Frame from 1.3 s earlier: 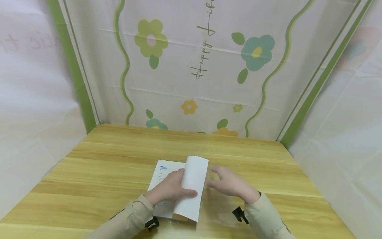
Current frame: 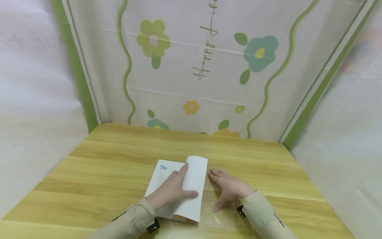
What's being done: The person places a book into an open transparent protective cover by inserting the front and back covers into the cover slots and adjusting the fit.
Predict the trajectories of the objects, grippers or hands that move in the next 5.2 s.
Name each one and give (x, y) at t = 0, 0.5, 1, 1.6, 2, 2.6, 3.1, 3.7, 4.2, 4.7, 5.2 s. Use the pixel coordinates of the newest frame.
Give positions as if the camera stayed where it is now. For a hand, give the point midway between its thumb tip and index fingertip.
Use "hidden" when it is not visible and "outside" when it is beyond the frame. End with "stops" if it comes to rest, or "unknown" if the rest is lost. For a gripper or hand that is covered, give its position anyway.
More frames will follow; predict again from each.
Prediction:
left hand: (192, 180) (194, 181) (191, 185) (190, 187) (189, 187) (191, 188) (192, 189) (194, 189) (195, 187) (195, 190) (196, 192)

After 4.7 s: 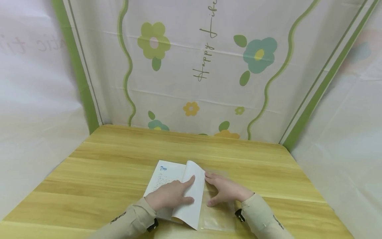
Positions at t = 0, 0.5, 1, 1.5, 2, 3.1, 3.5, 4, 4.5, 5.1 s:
left hand: (195, 191) (196, 193) (196, 196) (196, 196) (197, 196) (197, 195) (197, 195) (198, 195) (193, 173) (190, 172)

